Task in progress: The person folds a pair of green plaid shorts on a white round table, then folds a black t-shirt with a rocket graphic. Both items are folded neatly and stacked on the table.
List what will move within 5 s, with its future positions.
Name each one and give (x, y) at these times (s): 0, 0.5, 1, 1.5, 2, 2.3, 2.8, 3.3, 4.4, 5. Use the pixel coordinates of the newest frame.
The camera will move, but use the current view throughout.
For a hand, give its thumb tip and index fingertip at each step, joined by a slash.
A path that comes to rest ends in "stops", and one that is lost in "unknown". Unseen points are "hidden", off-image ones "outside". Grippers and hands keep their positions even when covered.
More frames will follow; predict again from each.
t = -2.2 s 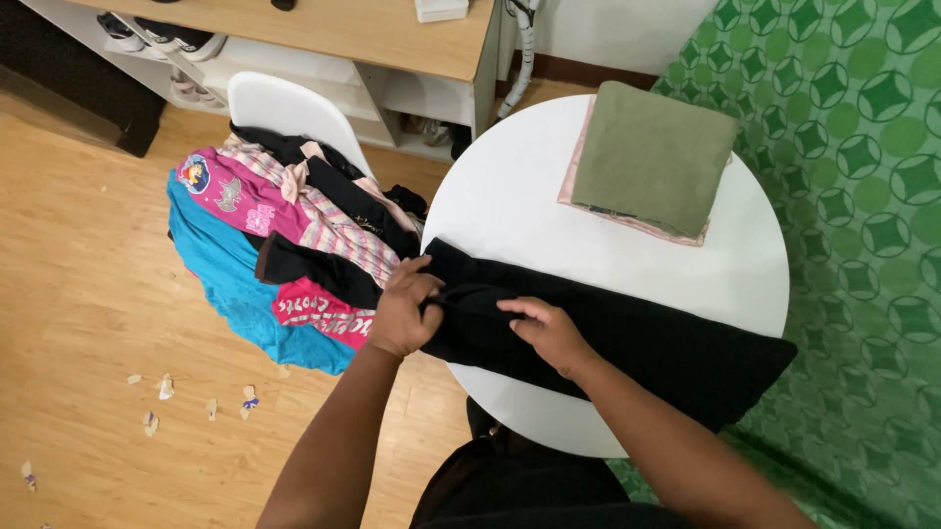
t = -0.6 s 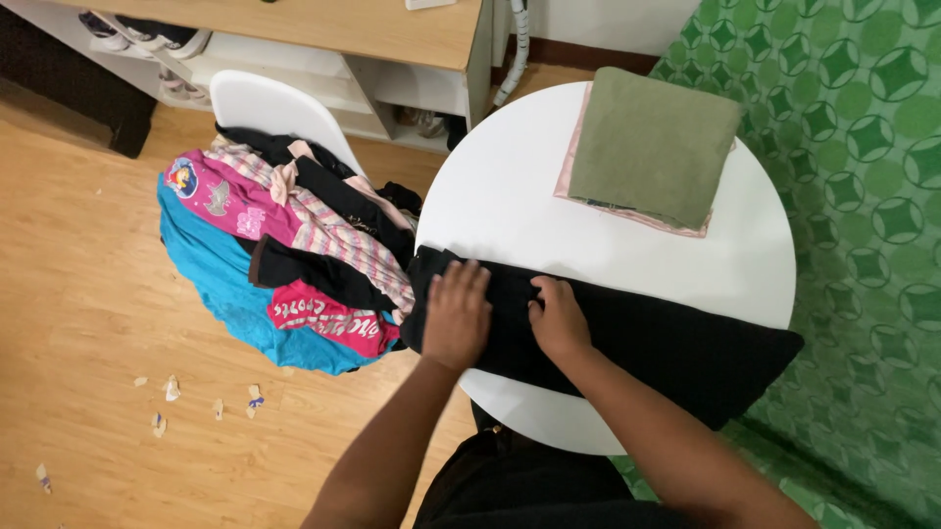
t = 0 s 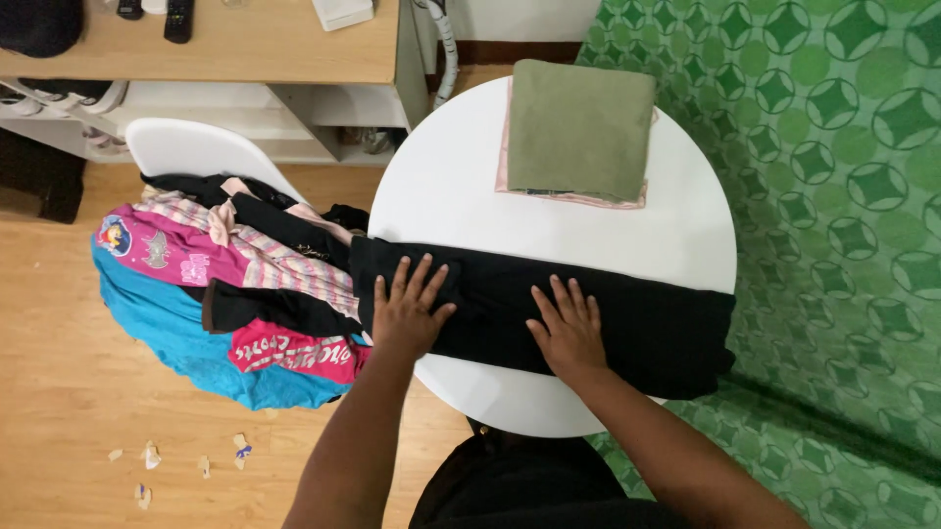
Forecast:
black t-shirt: (541, 313) (526, 315) (530, 316) (542, 316) (554, 316) (591, 327) (610, 339) (576, 342) (546, 325) (549, 327)
left hand: (452, 307)/(444, 264) (435, 305)/(433, 262) (483, 331)/(485, 289) (519, 336)/(516, 295) (569, 335)/(547, 297) (625, 351)/(601, 308) (616, 336)/(606, 324) (590, 328)/(598, 329) (568, 332)/(548, 292) (596, 336)/(573, 297)
right hand: (530, 323)/(536, 289) (565, 325)/(575, 293) (650, 340)/(664, 311) (667, 342)/(716, 337) (689, 330)/(708, 323) (758, 328)/(764, 314) (750, 334)/(762, 272) (651, 365)/(642, 311) (631, 363)/(602, 326) (666, 318)/(678, 298)

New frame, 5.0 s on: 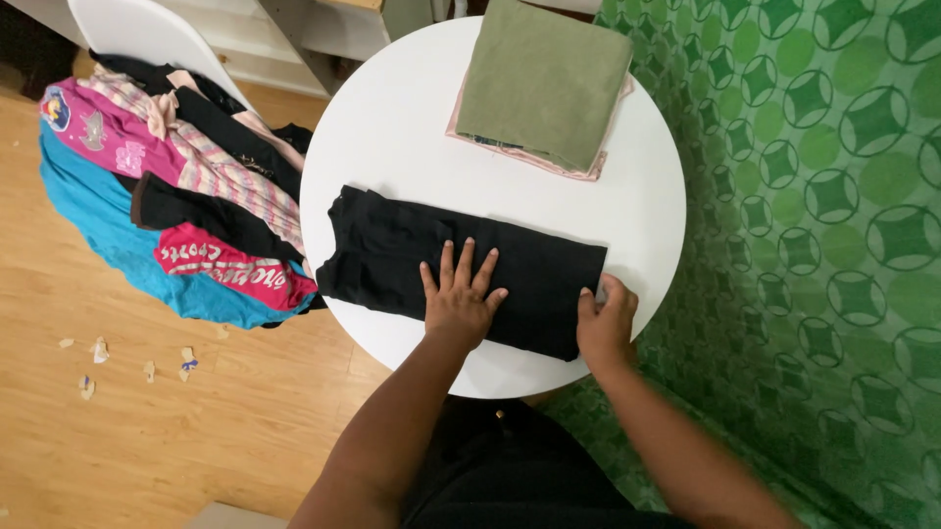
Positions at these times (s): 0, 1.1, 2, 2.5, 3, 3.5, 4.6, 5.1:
black t-shirt: (465, 275) (537, 302) (477, 285) (485, 286) (482, 286) (447, 264) (443, 258) (399, 189)
left hand: (505, 290)/(493, 248) (489, 269)/(514, 268) (420, 275)/(398, 252) (477, 291)/(461, 250) (473, 290)/(460, 249) (423, 250)/(409, 202) (422, 334)/(454, 293) (360, 263)/(403, 233)
right hand: (584, 290)/(602, 274) (604, 288)/(646, 249) (498, 310)/(508, 260) (486, 303)/(482, 266) (482, 302)/(480, 264) (496, 314)/(478, 285) (506, 349)/(487, 305) (440, 290)/(429, 245)

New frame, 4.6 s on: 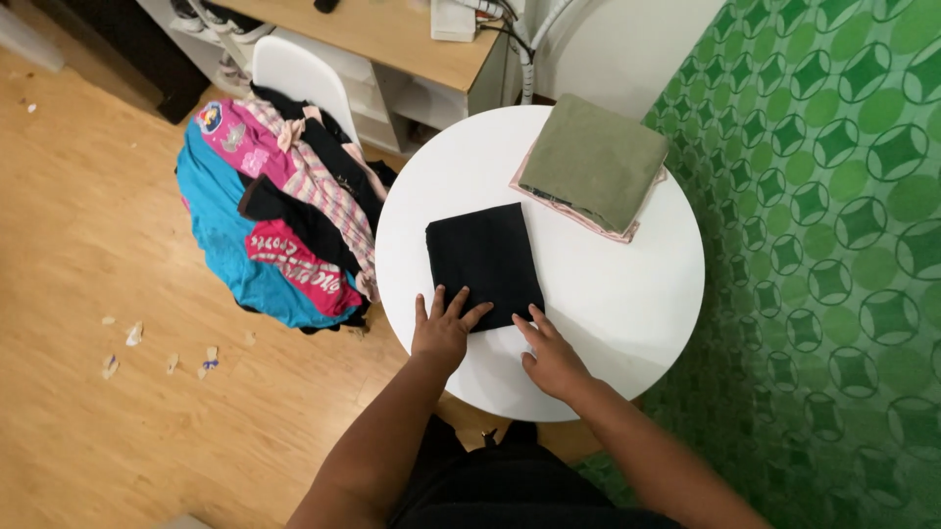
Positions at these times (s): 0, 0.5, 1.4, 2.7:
black t-shirt: (485, 267) (459, 206) (461, 150) (484, 110)
left hand: (453, 330)/(487, 301) (413, 259)/(454, 242) (421, 200)/(449, 187) (431, 173)/(457, 138)
right hand: (525, 357)/(515, 316) (476, 296)/(474, 257) (465, 243)/(465, 204) (469, 206)/(485, 171)

